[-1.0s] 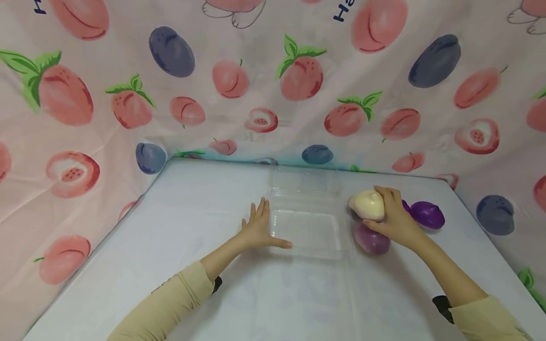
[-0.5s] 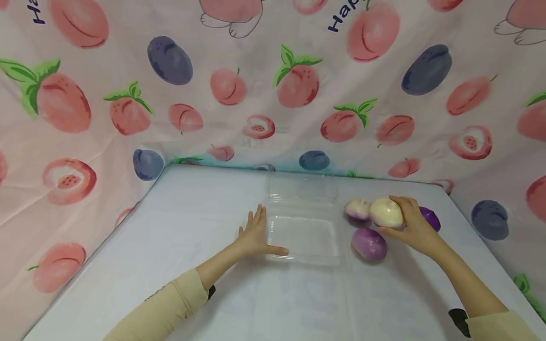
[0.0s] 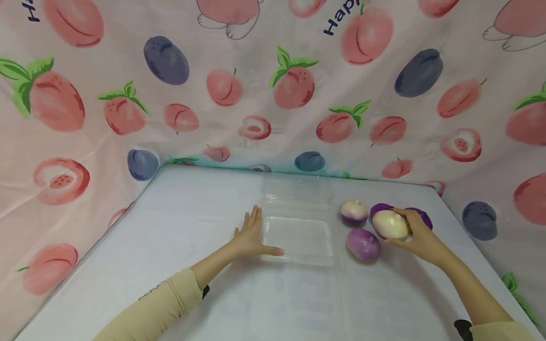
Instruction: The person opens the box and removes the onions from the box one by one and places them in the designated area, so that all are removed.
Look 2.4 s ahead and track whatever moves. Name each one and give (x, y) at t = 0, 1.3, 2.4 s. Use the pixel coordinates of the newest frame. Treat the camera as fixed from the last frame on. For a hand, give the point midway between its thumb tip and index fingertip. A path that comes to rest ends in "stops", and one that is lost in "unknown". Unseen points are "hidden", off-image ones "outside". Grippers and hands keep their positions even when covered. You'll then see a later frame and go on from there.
cream white onion: (390, 224) (391, 239) (391, 242)
right hand: (392, 225) (393, 239) (391, 237)

